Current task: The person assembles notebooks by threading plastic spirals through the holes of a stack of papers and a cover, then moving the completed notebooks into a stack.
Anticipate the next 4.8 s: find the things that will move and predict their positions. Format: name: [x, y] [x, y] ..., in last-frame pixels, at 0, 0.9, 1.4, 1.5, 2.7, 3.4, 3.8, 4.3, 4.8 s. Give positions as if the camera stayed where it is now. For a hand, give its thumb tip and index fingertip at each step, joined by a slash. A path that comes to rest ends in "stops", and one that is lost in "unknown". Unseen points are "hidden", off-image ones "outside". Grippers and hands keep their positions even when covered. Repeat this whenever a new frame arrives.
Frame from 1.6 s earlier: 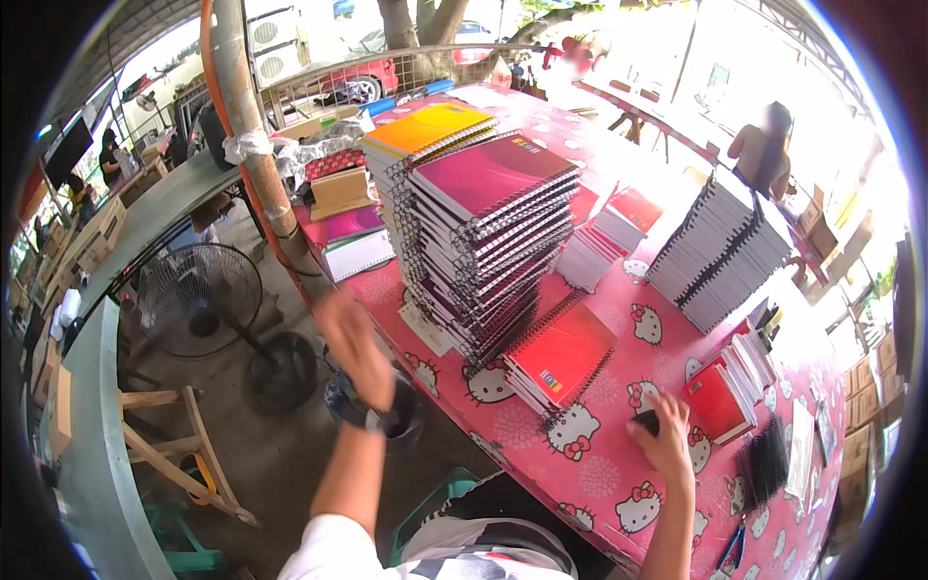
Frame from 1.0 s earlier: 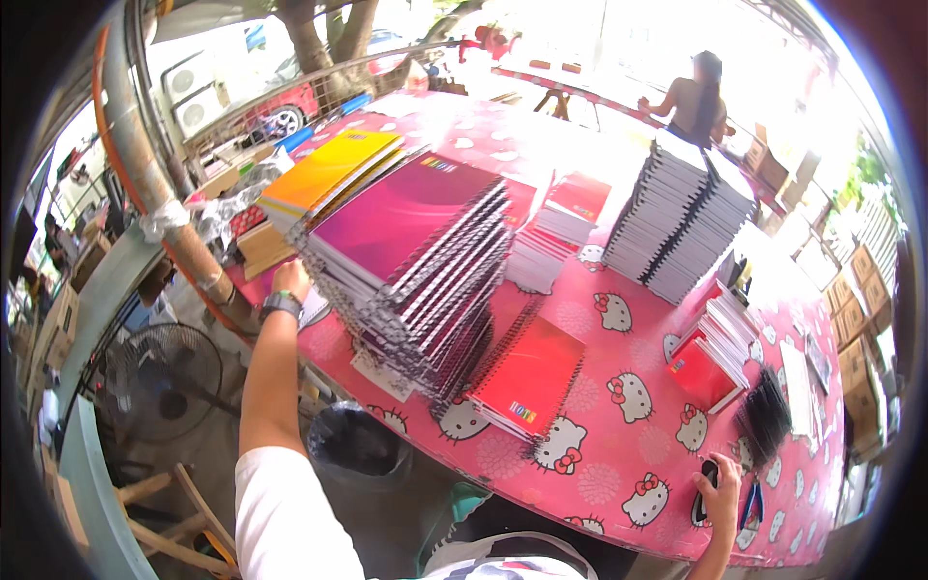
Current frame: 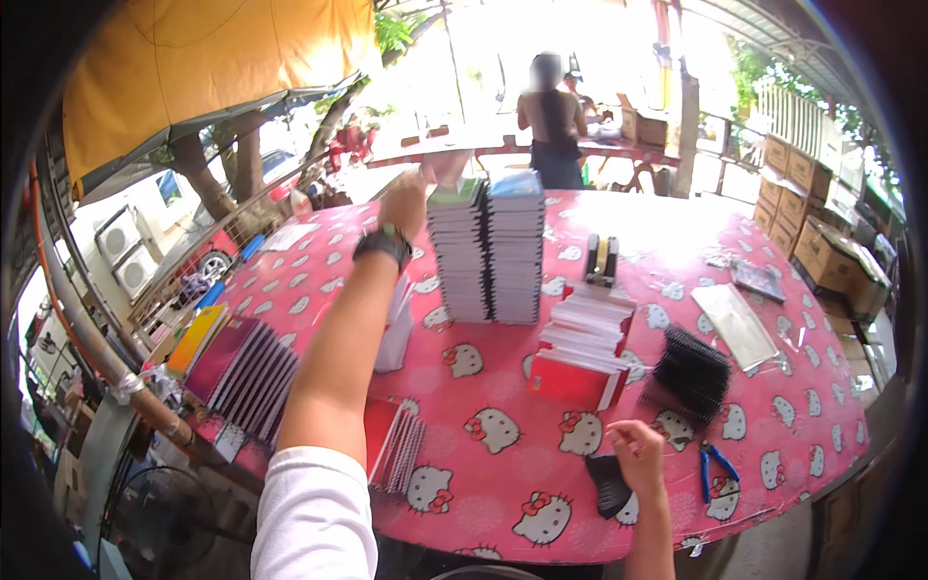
purple notebook: [447, 168] [466, 196] [466, 196] [466, 196] hidden hidden hidden hidden hidden
black curved rubber pad: [609, 486] [609, 486] [609, 486] [609, 486] [609, 486] [609, 486] [609, 486] [642, 457] [598, 462]
small red notebook: [570, 381] [578, 379] [533, 432] [534, 435] [544, 441] [551, 445] [541, 442] [537, 444] [543, 454]
black spiral coil: hidden hidden hidden hidden [615, 441] [609, 462] [607, 468] [593, 474] [575, 469]
left hand: [416, 191]/[423, 183] outside [509, 461]/[493, 416] [516, 450]/[497, 403] [560, 446]/[567, 433] [562, 452]/[567, 441] [580, 466]/[582, 449] [578, 476]/[574, 453] [561, 470]/[551, 456]
right hand: [612, 437]/[612, 431] [600, 380]/[603, 362] [570, 435]/[574, 420] [567, 439]/[570, 425] [634, 429]/[627, 409] [597, 470]/[598, 455] [602, 463]/[603, 457] [637, 485]/[657, 445] [615, 463]/[600, 457]

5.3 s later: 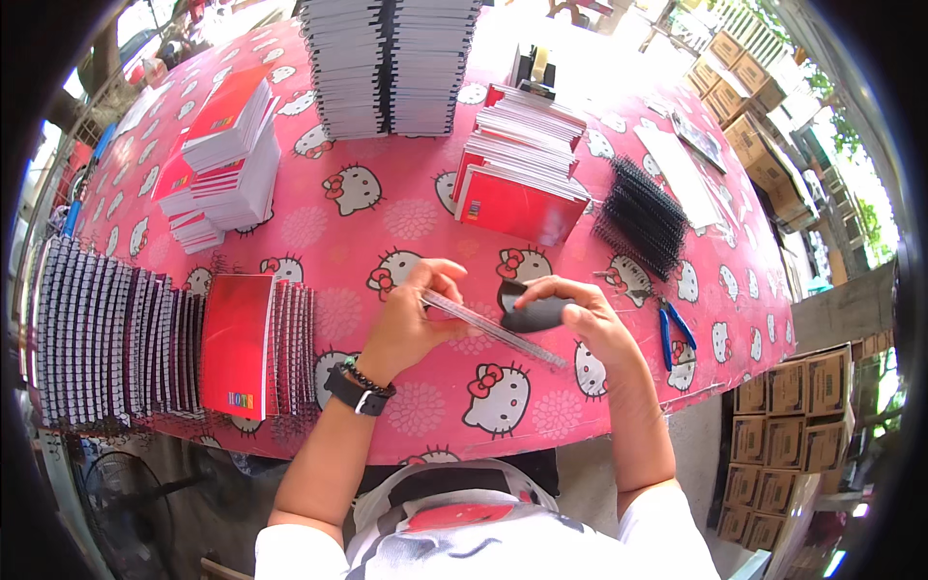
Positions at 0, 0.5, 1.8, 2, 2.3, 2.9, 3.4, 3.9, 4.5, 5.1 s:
black curved rubber pad: [534, 309] [558, 325] [544, 265] [544, 265] [544, 265] [544, 265] [552, 269] [559, 274] stops
small red notebook: [471, 319] [490, 331] [503, 336] [502, 349] [495, 344] [447, 379] [249, 356] [239, 341] stops
black spiral coil: [519, 344] [538, 353] [513, 313] [496, 306] [488, 308] [446, 340] [284, 342] [275, 342] stops
small red notebook: [518, 207] [518, 207] [518, 207] [518, 207] [518, 207] [518, 207] [518, 207] [503, 199] [459, 333] [492, 312]
left hand: [476, 326]/[458, 268] [480, 320]/[465, 286] [494, 318]/[478, 291] [489, 320]/[482, 303] [482, 325]/[474, 311] [460, 350]/[444, 322] [264, 270]/[266, 252] [469, 406]/[471, 390] [435, 338]/[423, 299] [490, 311]/[510, 298]
right hand: [561, 312]/[528, 299] [598, 322]/[539, 311] [500, 326]/[512, 282] [502, 330]/[505, 297] [498, 333]/[502, 301] [465, 373]/[471, 325] [547, 316]/[551, 280] [535, 193]/[542, 177] [504, 319]/[501, 309] [602, 251]/[611, 246]

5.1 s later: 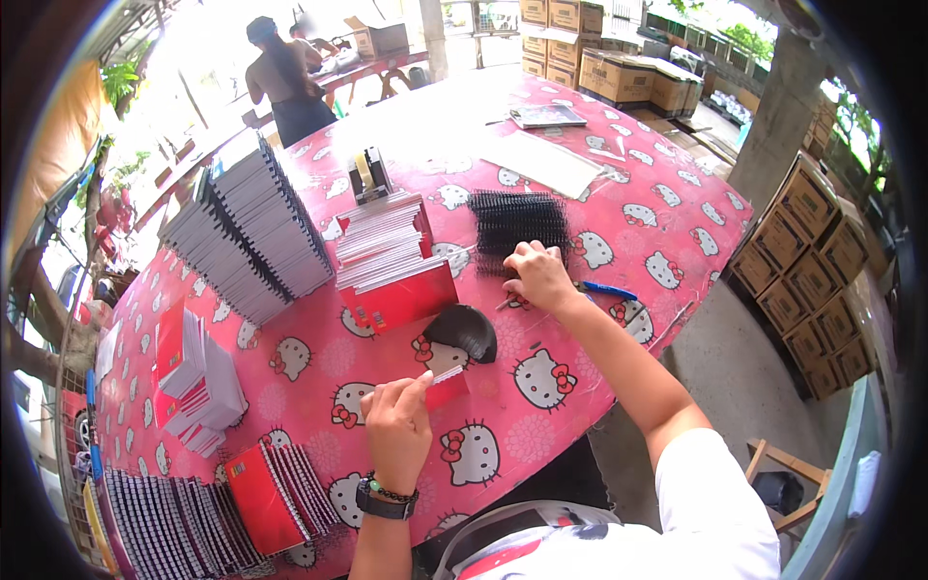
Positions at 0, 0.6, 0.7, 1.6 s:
black spiral coil: [515, 273] [512, 265] [514, 254] [484, 373]
right hand: [506, 280]/[511, 270] [514, 255]/[518, 254] [518, 245]/[515, 237] [489, 371]/[478, 370]

